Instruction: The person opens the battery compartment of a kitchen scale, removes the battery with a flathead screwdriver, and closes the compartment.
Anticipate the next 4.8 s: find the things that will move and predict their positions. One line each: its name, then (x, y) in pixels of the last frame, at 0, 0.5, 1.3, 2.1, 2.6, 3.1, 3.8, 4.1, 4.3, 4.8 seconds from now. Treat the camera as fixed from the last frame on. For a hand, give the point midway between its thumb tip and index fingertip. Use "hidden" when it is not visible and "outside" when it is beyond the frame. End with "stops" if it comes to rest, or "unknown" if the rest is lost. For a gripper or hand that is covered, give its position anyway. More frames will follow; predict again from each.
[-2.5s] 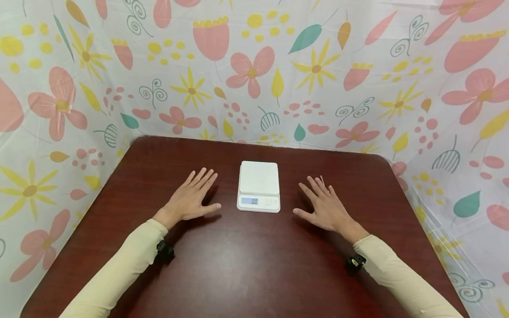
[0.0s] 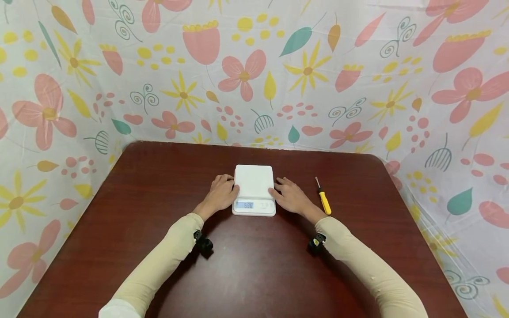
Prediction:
white kitchen scale: (254, 190) (253, 189) (255, 186) (256, 179) (259, 178) (262, 189) (260, 193) stops
right hand: (279, 186) (280, 187) (281, 182) (284, 183) (286, 186) (290, 189) (290, 195) stops

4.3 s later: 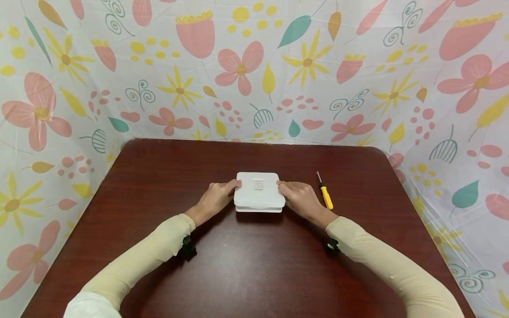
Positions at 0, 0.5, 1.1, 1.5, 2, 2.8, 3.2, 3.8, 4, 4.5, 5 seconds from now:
white battery cover: (247, 185) (247, 188) (247, 191) (247, 193) stops
left hand: (246, 189) (246, 191) (246, 195) (245, 198) (245, 197) (248, 164) (249, 167) (252, 172) (251, 173) (244, 175) (235, 186)
right hand: (291, 191) (291, 192) (292, 193) (291, 196) (291, 196) (296, 205) (291, 217) (287, 220) (287, 220) (294, 209) (297, 188)

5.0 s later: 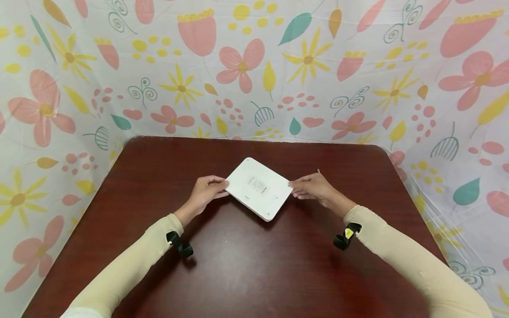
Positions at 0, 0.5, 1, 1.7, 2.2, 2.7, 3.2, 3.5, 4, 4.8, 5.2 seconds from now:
left hand: (236, 183) (238, 196) (238, 197) (237, 196) (237, 177) (242, 183) stops
right hand: (298, 185) (292, 170) (290, 169) (290, 171) (301, 167) (321, 174) (332, 179) (326, 178) (292, 174) (266, 192) (265, 195)

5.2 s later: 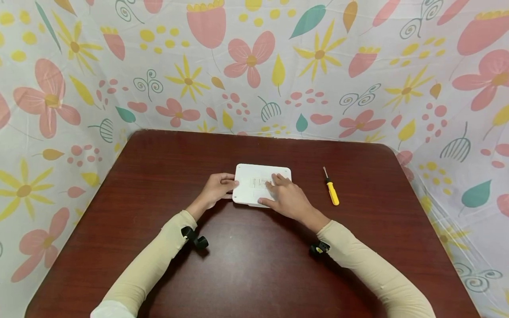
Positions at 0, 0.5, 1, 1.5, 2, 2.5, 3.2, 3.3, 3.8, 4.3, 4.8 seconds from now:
white battery cover: (261, 193) (261, 193) (262, 193) (261, 193) (261, 189) (262, 184) (329, 168) (339, 168) (345, 180) stops
right hand: (271, 192) (272, 192) (271, 192) (271, 191) (271, 192) (275, 186) (342, 163) (351, 164) (360, 175) (365, 173) (346, 180)

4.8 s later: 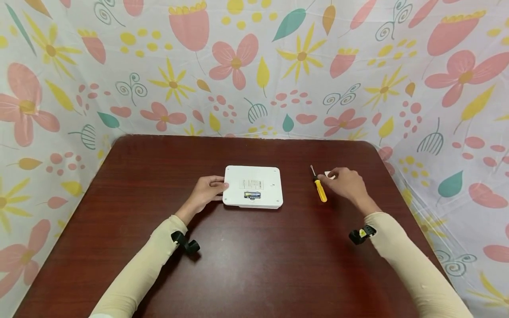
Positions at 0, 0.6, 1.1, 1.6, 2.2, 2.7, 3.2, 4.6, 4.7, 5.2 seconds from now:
yellow-handled screwdriver: (319, 185) (318, 184) (319, 175) (306, 177) (287, 180) (277, 185) (269, 186) (269, 185) (271, 185) (276, 185)
right hand: (332, 177) (326, 189) (330, 182) (317, 180) (294, 184) (287, 189) (282, 184) (279, 183) (283, 186) (288, 189)

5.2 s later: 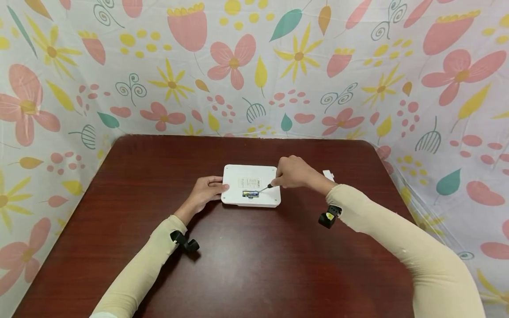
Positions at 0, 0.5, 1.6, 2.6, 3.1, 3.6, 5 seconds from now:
right hand: (285, 187) (288, 189) (288, 191) (292, 187) (294, 179) (285, 184) (281, 185)

